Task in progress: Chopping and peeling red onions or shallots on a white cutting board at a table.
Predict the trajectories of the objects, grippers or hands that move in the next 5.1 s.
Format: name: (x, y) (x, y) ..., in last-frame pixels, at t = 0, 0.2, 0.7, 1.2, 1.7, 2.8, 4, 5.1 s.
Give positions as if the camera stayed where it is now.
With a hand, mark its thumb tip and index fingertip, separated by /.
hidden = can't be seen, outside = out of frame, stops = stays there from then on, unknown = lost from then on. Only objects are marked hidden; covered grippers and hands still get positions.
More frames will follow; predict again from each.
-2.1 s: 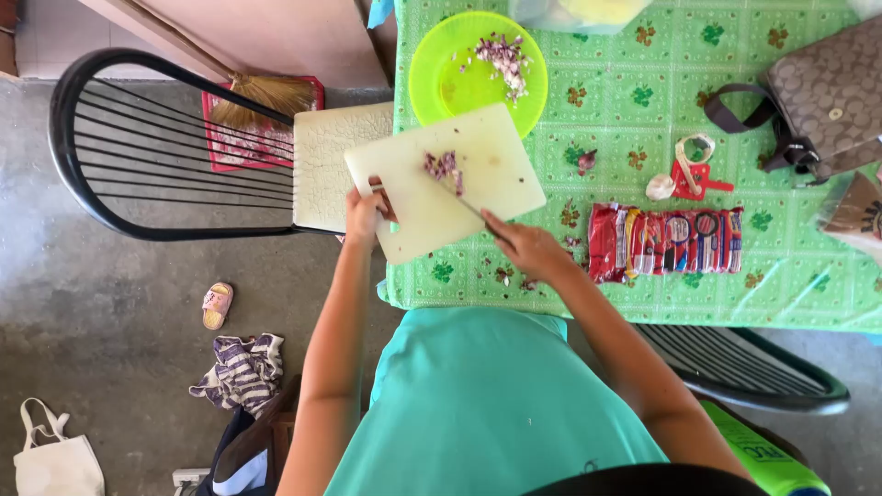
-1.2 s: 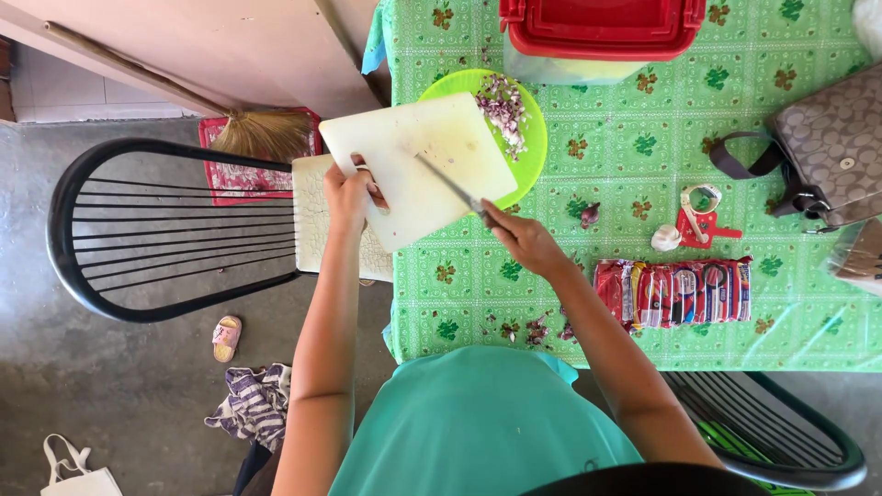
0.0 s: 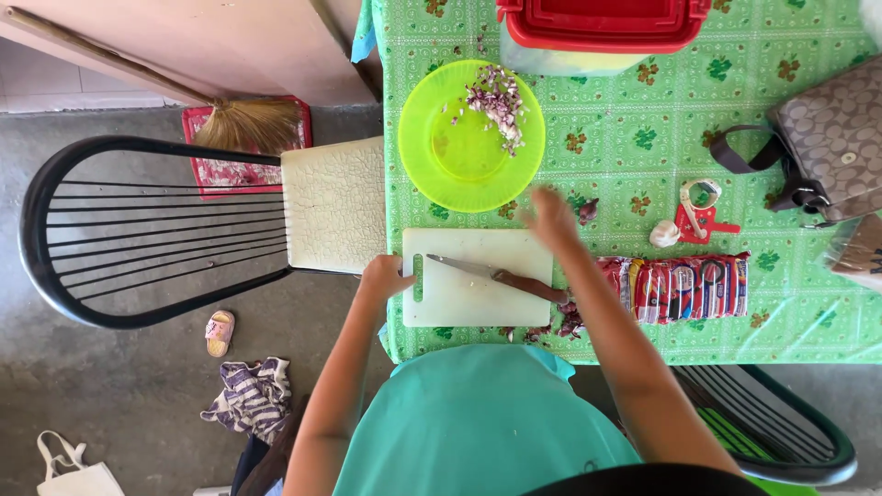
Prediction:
lime green plastic plate: (471, 135) (471, 135) (458, 133) (453, 150) stops
pile of chopped shallot: (496, 102) (496, 102) (491, 116) (481, 127) stops
left hand: (412, 278)/(400, 274) (407, 240)/(392, 246) (408, 176)/(391, 163) (416, 76)/(415, 65) (457, 37)/(457, 38) (424, 122)/(420, 121) (388, 174)/(389, 179) (387, 174)/(389, 179)
right hand: (517, 214)/(534, 195) (538, 140)/(545, 116) (547, 77)/(544, 67) (501, 107)/(500, 113) (474, 36)/(471, 22) (484, 77)/(478, 71) (493, 120)/(486, 117) (527, 93)/(526, 84)

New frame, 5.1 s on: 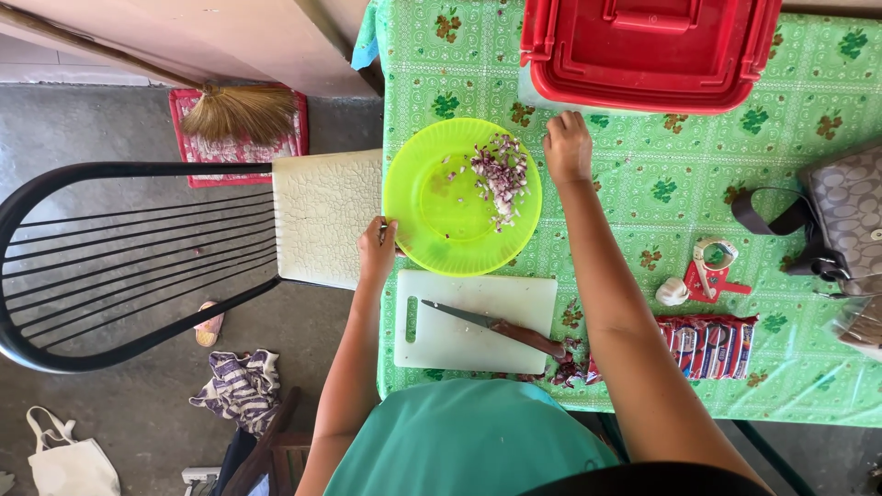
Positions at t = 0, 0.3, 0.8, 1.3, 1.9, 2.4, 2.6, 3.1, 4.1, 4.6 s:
knife with brown handle: (492, 324) (492, 324) (492, 324) (492, 324) (492, 324) (492, 324) (492, 324) (498, 344) (484, 340) (480, 337)
lime green plastic plate: (462, 196) (462, 196) (461, 194) (471, 194) (469, 234) stops
red shallot: (598, 256) (598, 256) (598, 256) (598, 256) (522, 306) (460, 347) (431, 335) (419, 334) (476, 303) (474, 305)
left hand: (394, 222)/(397, 225) (393, 221)/(396, 225) (393, 220)/(395, 224) (409, 220)/(410, 222) (381, 346)/(375, 338) (450, 382)/(453, 357) (443, 379)/(443, 358) (429, 377)/(419, 353) (469, 342)/(473, 335) (468, 341)/(472, 340)
right hand: (551, 135)/(551, 129) (518, 154)/(512, 159) (498, 184)/(493, 161) (555, 220)/(559, 214) (546, 279)/(533, 264) (452, 407)/(459, 391) (480, 384)/(491, 369) (520, 392)/(527, 387) (476, 392)/(490, 391) (472, 388)/(485, 387)

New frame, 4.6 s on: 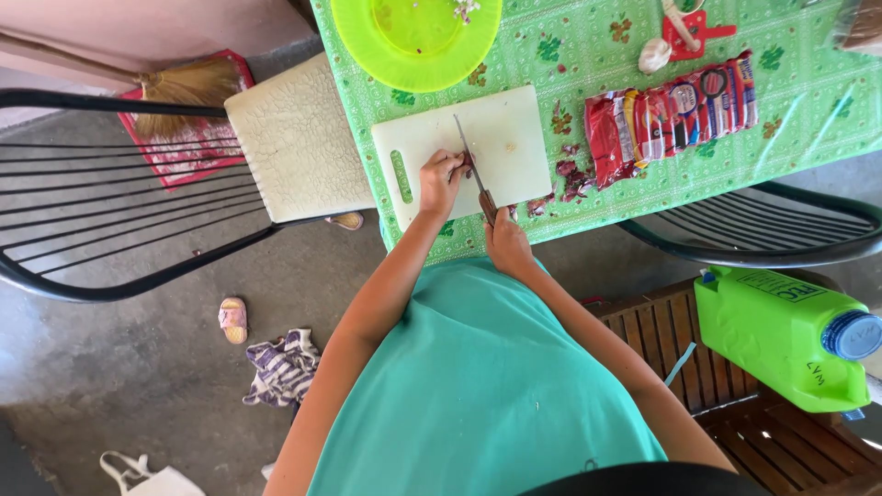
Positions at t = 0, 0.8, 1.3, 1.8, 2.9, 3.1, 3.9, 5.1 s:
knife with brown handle: (477, 179) (473, 176) (488, 208) (505, 207) (545, 199) (553, 203) (612, 224) (586, 138)
red shallot: (463, 163) (464, 163) (456, 149) (455, 149) (538, 223) (550, 224) (563, 201) (546, 199)
left hand: (461, 167)/(464, 159) (467, 166)/(464, 162) (466, 151)/(459, 148) (451, 164)/(450, 148) (556, 251)/(565, 224) (577, 251)/(586, 230) (588, 218)/(582, 194) (557, 201)/(562, 197)
right hand: (486, 223)/(499, 219) (484, 216)/(498, 210) (499, 248)/(515, 234) (516, 242)/(515, 256) (566, 247)/(586, 232) (589, 245)/(590, 233) (620, 239)/(654, 225) (580, 164)/(609, 162)

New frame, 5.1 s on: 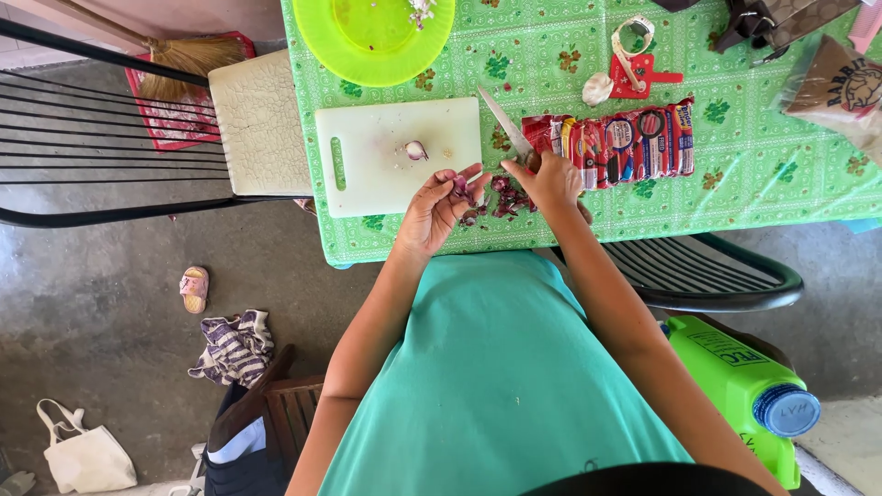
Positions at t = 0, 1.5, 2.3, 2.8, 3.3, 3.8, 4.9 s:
knife with brown handle: (522, 146) (486, 204) (487, 159) (475, 180) (475, 190) (479, 190) (489, 187)
red shallot: (459, 187) (463, 184) (476, 193) (473, 201) (477, 206) (484, 209) (491, 197)
left hand: (446, 179)/(453, 176) (459, 194)/(469, 176) (458, 188)/(477, 180) (469, 200)/(481, 186) (470, 201)/(485, 191) (476, 197)/(490, 186) (481, 197)/(495, 195)
right hand: (505, 165)/(538, 170) (497, 216)/(501, 199) (487, 208)/(507, 171) (482, 217)/(513, 187) (479, 221)/(508, 193) (488, 220)/(506, 195) (489, 195)/(524, 187)

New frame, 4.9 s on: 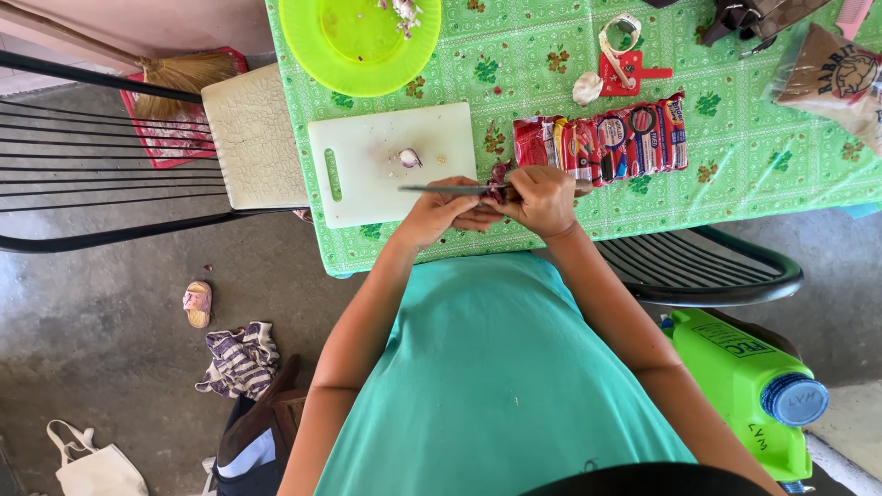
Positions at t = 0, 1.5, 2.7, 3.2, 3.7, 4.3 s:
knife with brown handle: (482, 190) (497, 140) (450, 195) (468, 208) (512, 162) (499, 149)
red shallot: (485, 200) (447, 180) (449, 213) (451, 219) (433, 202) (439, 206)
left hand: (475, 200)/(489, 197) (434, 174)/(450, 182) (436, 203)/(474, 177) (450, 225)/(469, 194) (415, 201)/(437, 189) (424, 209)/(445, 195)
right hand: (482, 197)/(517, 188) (492, 166)/(520, 172) (455, 210)/(478, 200) (475, 224)/(482, 215) (506, 187)/(534, 189) (501, 185)/(517, 178)

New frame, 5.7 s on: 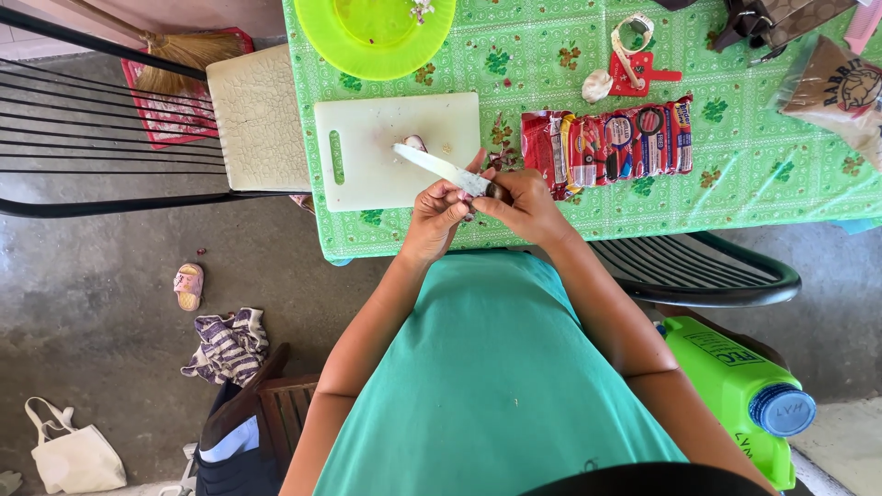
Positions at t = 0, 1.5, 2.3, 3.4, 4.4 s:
knife with brown handle: (462, 178) (517, 148) (531, 140) (466, 136) (479, 179)
red shallot: (463, 200) (402, 167) hidden (375, 162) (375, 162)
red shallot half: (413, 143) (413, 143) (413, 143) (457, 153) (482, 194)
left hand: (465, 206)/(473, 185) (410, 180)/(402, 158) (414, 147)/(413, 130) (437, 142)/(464, 147) (469, 190)/(475, 187)
right hand: (477, 202)/(488, 199) (520, 158)/(542, 181) (525, 151)/(543, 172) (449, 173)/(477, 149) (490, 203)/(494, 199)

